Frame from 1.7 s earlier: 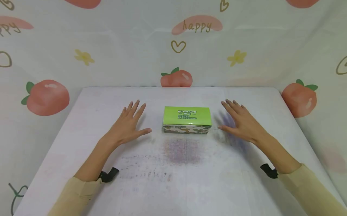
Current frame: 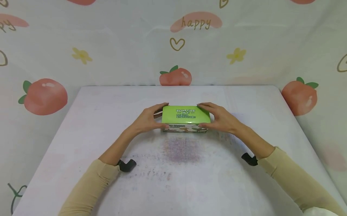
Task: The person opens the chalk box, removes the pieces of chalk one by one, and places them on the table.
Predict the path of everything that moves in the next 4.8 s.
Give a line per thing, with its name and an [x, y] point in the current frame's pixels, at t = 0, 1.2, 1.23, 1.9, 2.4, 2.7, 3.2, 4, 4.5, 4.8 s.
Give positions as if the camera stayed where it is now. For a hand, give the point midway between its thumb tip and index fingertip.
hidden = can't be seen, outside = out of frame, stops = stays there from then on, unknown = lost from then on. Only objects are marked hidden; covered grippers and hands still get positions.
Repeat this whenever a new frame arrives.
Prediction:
right hand: [197, 116] [198, 116] [198, 116] [199, 117] [199, 113] [201, 108] [210, 104] [209, 97] [206, 102] [205, 106]

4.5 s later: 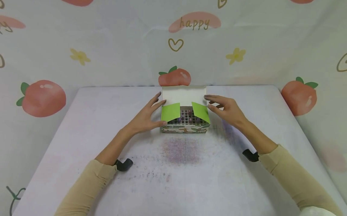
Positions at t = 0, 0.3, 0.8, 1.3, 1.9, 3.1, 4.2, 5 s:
left hand: [165, 111] [165, 111] [165, 112] [167, 113] [163, 107] [153, 108] [161, 113] [167, 113]
right hand: [206, 103] [204, 106] [203, 110] [202, 112] [206, 108] [219, 107] [213, 112] [201, 111]

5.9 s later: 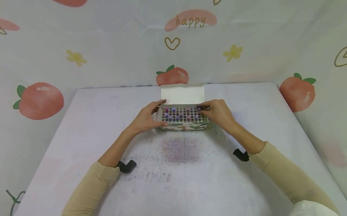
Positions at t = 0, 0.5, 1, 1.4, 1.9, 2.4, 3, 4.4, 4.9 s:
purple chalk stick: [199, 110] [199, 109] [199, 108] [200, 106] [201, 102] [194, 110] [187, 121] [170, 148] [170, 149]
right hand: [197, 110] [197, 111] [197, 107] [199, 101] [202, 95] [196, 102] [186, 113] [168, 139] [167, 140]

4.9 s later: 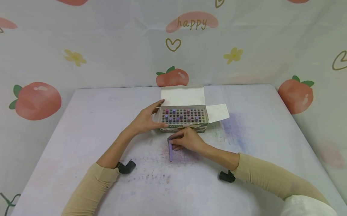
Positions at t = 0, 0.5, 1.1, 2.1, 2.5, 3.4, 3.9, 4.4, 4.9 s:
right hand: [167, 142] [168, 143] [171, 142] [188, 126] [193, 118] [198, 116] [195, 120] stops

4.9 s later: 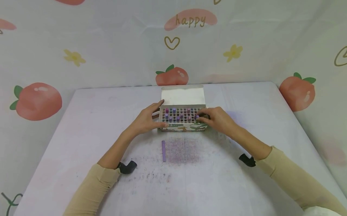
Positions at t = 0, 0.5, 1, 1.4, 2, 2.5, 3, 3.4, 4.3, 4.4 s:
purple chalk stick: [197, 117] [198, 116] [199, 113] [200, 109] [194, 118] [185, 127] [179, 135] [176, 142] [172, 149] [172, 150]
right hand: [195, 120] [196, 116] [198, 110] [201, 104] [194, 110] [184, 117] [177, 125] [174, 132] [170, 140] [169, 141]

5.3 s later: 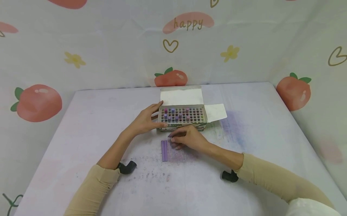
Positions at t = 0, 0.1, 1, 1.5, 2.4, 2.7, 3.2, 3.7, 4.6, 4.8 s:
right hand: [168, 140] [169, 139] [178, 126] [183, 119] [187, 118] [186, 119] [186, 120] [185, 119] [185, 111] [185, 109]

